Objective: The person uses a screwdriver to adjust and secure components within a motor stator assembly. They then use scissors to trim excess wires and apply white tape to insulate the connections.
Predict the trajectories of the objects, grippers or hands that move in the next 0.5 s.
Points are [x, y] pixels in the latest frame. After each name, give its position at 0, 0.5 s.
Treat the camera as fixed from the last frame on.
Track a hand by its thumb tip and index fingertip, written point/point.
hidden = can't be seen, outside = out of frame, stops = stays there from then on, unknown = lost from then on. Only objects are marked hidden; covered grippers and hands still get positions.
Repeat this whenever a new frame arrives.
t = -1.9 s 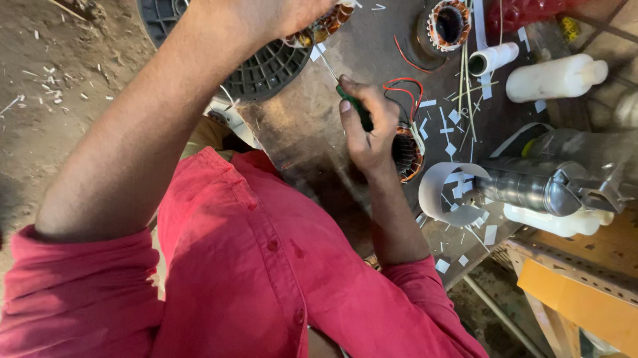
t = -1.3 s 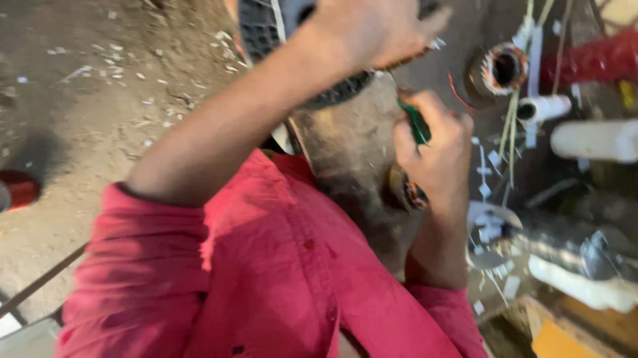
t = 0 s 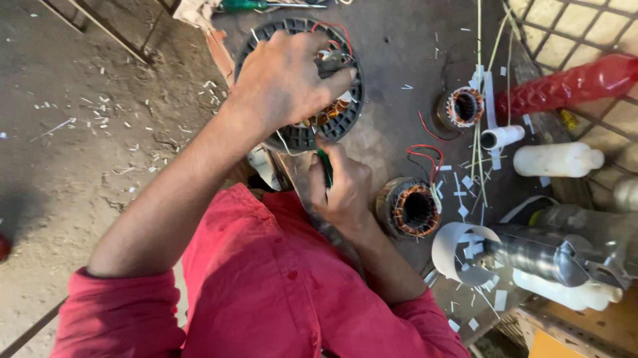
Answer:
green-handled screwdriver: [324, 161] [328, 174]
left hand: [350, 78]/[327, 54] [340, 79]/[310, 56]
right hand: [319, 161]/[321, 141] [320, 173]/[321, 155]

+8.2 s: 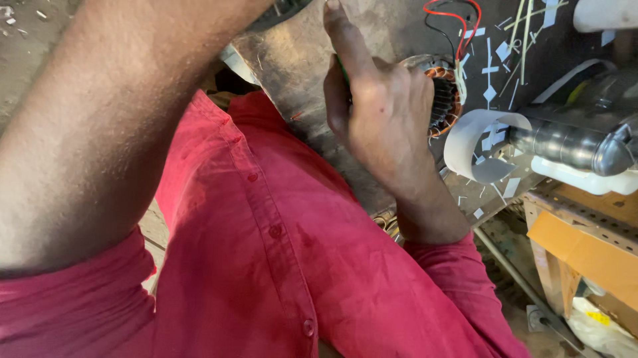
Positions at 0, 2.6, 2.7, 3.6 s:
green-handled screwdriver: [341, 68] [376, 69] [379, 54] [325, 83]
right hand: [344, 67]/[335, 3] [372, 87]/[373, 25] [374, 77]/[375, 15] [319, 100]/[313, 38]

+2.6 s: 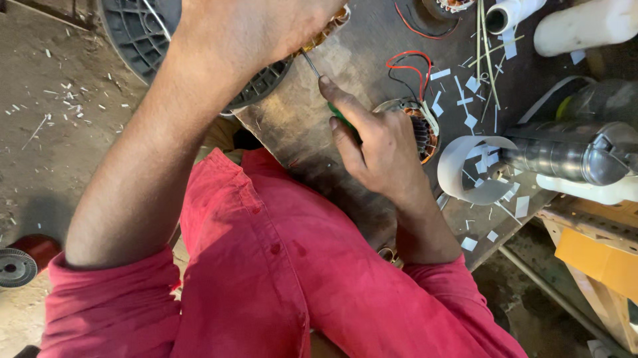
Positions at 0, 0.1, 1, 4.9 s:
green-handled screwdriver: [335, 107] [333, 97] [293, 125] [273, 161]
right hand: [336, 121]/[324, 78] [335, 114]/[323, 72] [291, 138]/[278, 97] [272, 161]/[252, 124]

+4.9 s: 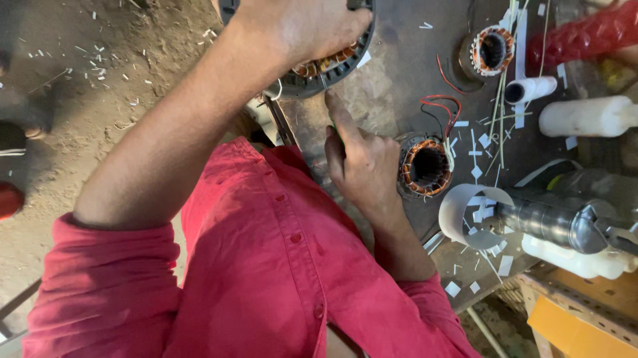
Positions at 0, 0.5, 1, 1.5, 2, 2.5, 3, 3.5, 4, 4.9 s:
green-handled screwdriver: [334, 131] [332, 125] [337, 124] [360, 151] [370, 147] [371, 138] [367, 141] [365, 146] [382, 173] [363, 143]
copper-wound stator with metal bracket: hidden [327, 53] [354, 51] [362, 89] [370, 85] [369, 75] [373, 77] [376, 80] [370, 83] [352, 60]
right hand: [331, 132]/[332, 92] [330, 136]/[324, 98] [330, 127]/[326, 94] [351, 148]/[357, 122] [360, 141]/[363, 121] [361, 131]/[366, 114] [357, 138]/[363, 119] [354, 145]/[361, 120] [381, 172]/[382, 148] [359, 140]/[356, 123]

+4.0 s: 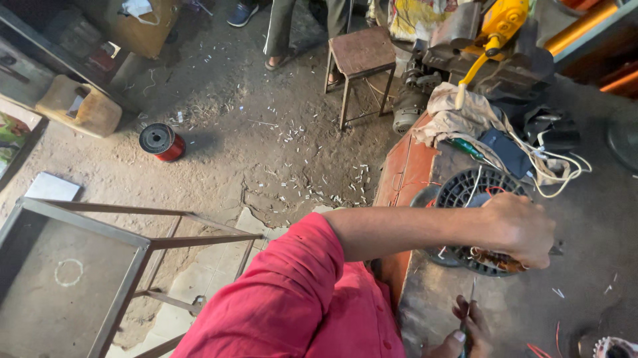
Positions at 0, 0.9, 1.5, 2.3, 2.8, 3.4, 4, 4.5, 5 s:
green-handled screwdriver: [466, 323] [474, 289] [456, 285] [478, 274] [474, 282] [471, 288] [477, 279] [502, 284] [509, 311]
copper-wound stator with metal bracket: [500, 251] [495, 228] [498, 227] [489, 230] [489, 224] [487, 221] [512, 228] [543, 238] [564, 247]
left hand: [531, 256]/[526, 242] [531, 234]/[509, 206] [529, 230]/[513, 204] [513, 227]/[504, 218] [506, 215]/[504, 211] [509, 217]/[506, 212] unknown
right hand: [466, 321]/[474, 303] [473, 284]/[476, 270] [456, 275]/[464, 265] [476, 263]/[481, 251] [472, 270]/[477, 259] [473, 277]/[476, 266] [474, 269]/[481, 258] [501, 273]/[507, 264] [509, 299]/[515, 289]

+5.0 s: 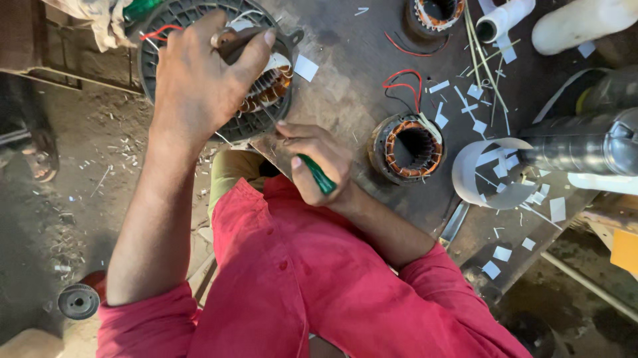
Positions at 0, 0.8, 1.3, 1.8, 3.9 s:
green-handled screwdriver: [307, 162] [305, 132] [310, 148] [311, 146] [321, 120]
copper-wound stator with metal bracket: [257, 72] [274, 56] [269, 67] [266, 67] [298, 63]
left hand: [270, 34]/[240, 41] [287, 40]/[257, 23] [271, 40]/[259, 30] [281, 31]/[254, 30] [277, 49]/[269, 62]
right hand: [297, 153]/[290, 141] [294, 126]/[287, 119] [302, 139]/[295, 128] [302, 144]/[296, 133] [308, 110]/[304, 103]

